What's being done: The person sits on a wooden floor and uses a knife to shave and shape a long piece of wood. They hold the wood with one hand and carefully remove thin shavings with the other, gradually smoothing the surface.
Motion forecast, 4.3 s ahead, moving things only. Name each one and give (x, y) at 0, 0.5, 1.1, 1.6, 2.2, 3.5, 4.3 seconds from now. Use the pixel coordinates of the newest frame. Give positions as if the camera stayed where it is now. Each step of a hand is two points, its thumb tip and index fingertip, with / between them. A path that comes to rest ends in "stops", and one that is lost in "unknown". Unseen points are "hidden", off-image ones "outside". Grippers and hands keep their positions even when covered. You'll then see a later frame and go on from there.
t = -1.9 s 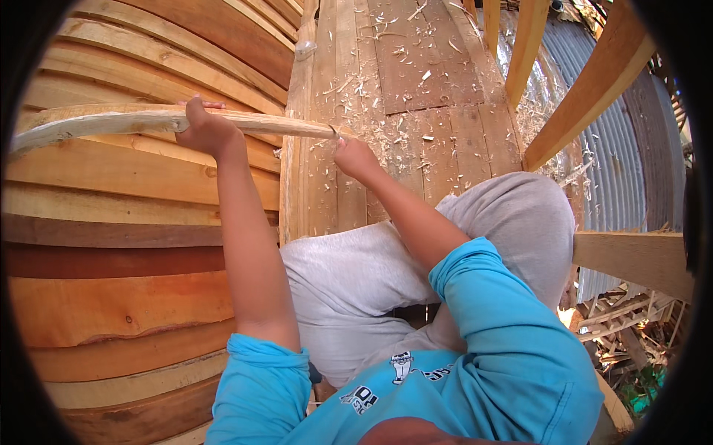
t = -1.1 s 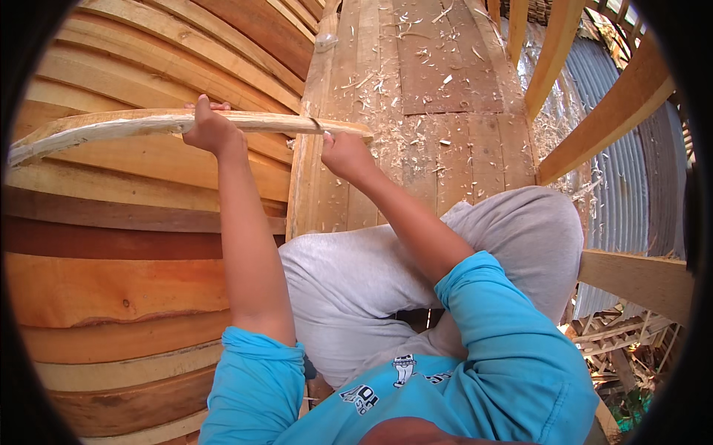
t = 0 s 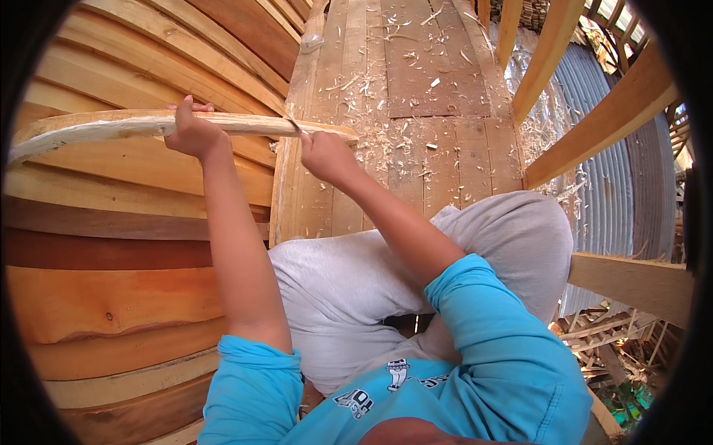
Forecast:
thin-bladed knife: (294, 125) (314, 117) (318, 120) (296, 123) (290, 124) (316, 122) (308, 116)
left hand: (189, 95)/(178, 98) (191, 91)/(182, 93) (194, 91)/(183, 94) (192, 92)/(179, 95) (192, 94)/(184, 96) (190, 91)/(185, 94) (190, 93)/(193, 101)

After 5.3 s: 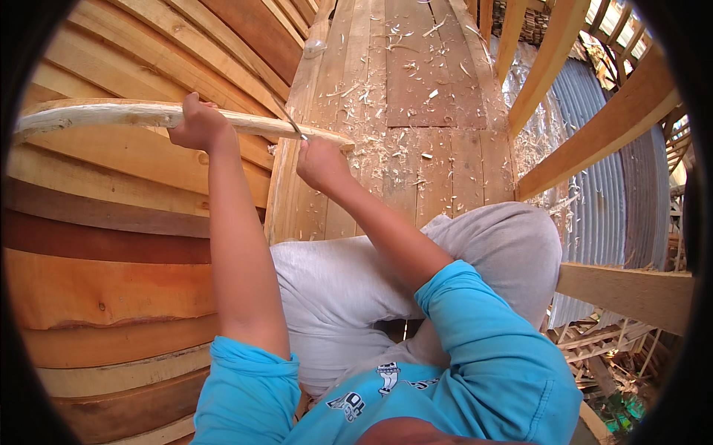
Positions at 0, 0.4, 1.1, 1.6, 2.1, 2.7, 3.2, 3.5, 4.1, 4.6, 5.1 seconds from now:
thin-bladed knife: (292, 122) (284, 125) (317, 121) (310, 129) (289, 125) (309, 126) (316, 131) (317, 132) (343, 137) stops
right hand: (307, 139)/(314, 154) (305, 140)/(312, 155) (314, 139)/(321, 154) (311, 139)/(319, 152) (310, 140)/(319, 153) (325, 144)/(330, 156) (325, 146)/(331, 154) (329, 145)/(333, 155) (335, 150)/(340, 159) (338, 151)/(343, 159) (337, 156)/(342, 158)

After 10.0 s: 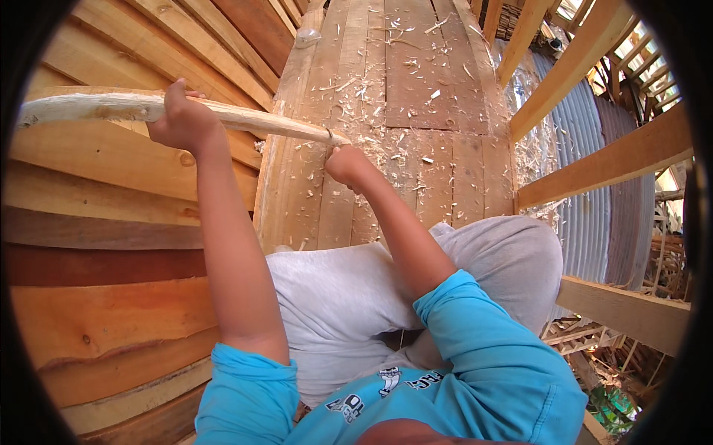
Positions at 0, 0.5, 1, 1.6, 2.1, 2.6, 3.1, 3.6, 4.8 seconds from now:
thin-bladed knife: (330, 136) (332, 137) (336, 137) (334, 136) (341, 136) (331, 131) (294, 122) (315, 124) (302, 118)
left hand: (178, 82)/(177, 87) (178, 83)/(175, 88) (181, 79)/(179, 84) (177, 82)/(174, 86) (179, 78)/(176, 82) (178, 79)/(177, 84) (176, 82)/(171, 86) (176, 77)/(167, 82) (174, 82)/(154, 93)
right hand: (328, 150)/(336, 163) (333, 151)/(338, 162) (337, 154)/(341, 162) (335, 153)/(338, 161) (339, 160)/(343, 163) (328, 140)/(330, 155) (312, 139)/(317, 154) (315, 133)/(317, 151) (313, 139)/(318, 153)

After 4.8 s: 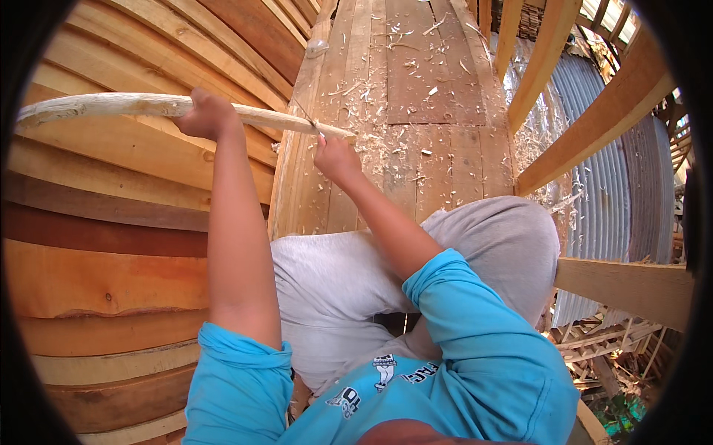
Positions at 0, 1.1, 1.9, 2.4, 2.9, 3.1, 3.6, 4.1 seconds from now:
long pale wooden stick: (182, 106) (181, 104) (188, 130) (189, 140) (196, 135) (195, 137) (195, 136) (197, 146)
thin-bladed knife: (311, 121) (328, 130) (325, 130) (303, 130) (331, 123) (305, 119) (313, 123) (345, 143)
left hand: (198, 93)/(181, 102) (202, 87)/(180, 101) (212, 101)/(189, 112) (218, 112)/(208, 120) (220, 118)/(211, 121) (219, 120)/(211, 125) (222, 117)/(213, 121) (226, 126)/(216, 129)
right hand: (321, 139)/(327, 152) (332, 139)/(339, 148) (325, 134)/(330, 151) (317, 134)/(327, 150) (333, 134)/(343, 150) (317, 137)/(327, 153) (327, 138)/(340, 150) (351, 131)/(358, 153)

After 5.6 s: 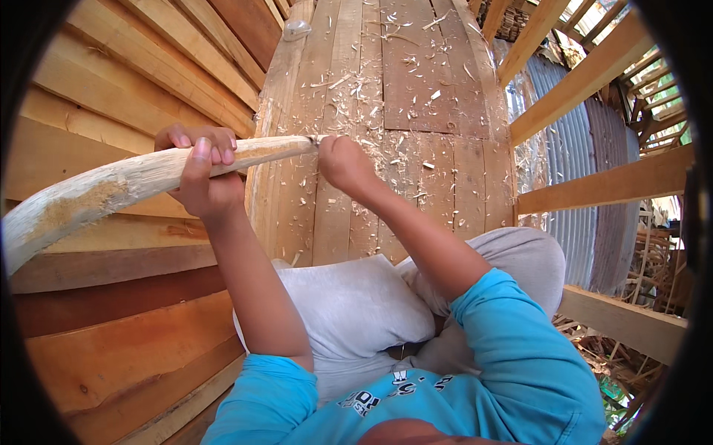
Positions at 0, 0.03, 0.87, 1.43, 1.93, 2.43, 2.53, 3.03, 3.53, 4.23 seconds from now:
long pale wooden stick: (167, 170) (167, 167) (173, 165) (169, 178) (166, 198) (154, 171) (151, 160) (156, 190) (148, 219) (127, 188)
thin-bladed knife: (312, 140) (308, 129) (328, 131) (327, 136) (308, 140) (331, 141) (330, 140) (305, 132) (299, 157) (307, 155)
left hand: (201, 141)/(181, 140) (202, 143)/(182, 141) (211, 140)/(188, 138) (212, 159)/(188, 148) (201, 185)/(179, 168) (194, 151)/(151, 112) (184, 147)/(149, 102) (166, 177)/(162, 164) (200, 214)/(182, 182) (115, 180)/(123, 157)
right hand: (330, 140)/(333, 167) (329, 139)/(332, 166) (340, 139)/(340, 163) (345, 142)/(348, 163) (333, 149)/(338, 166) (339, 140)/(352, 159) (335, 139)/(350, 158) (332, 131)/(337, 155) (327, 157)/(331, 166) (311, 150)/(327, 179)

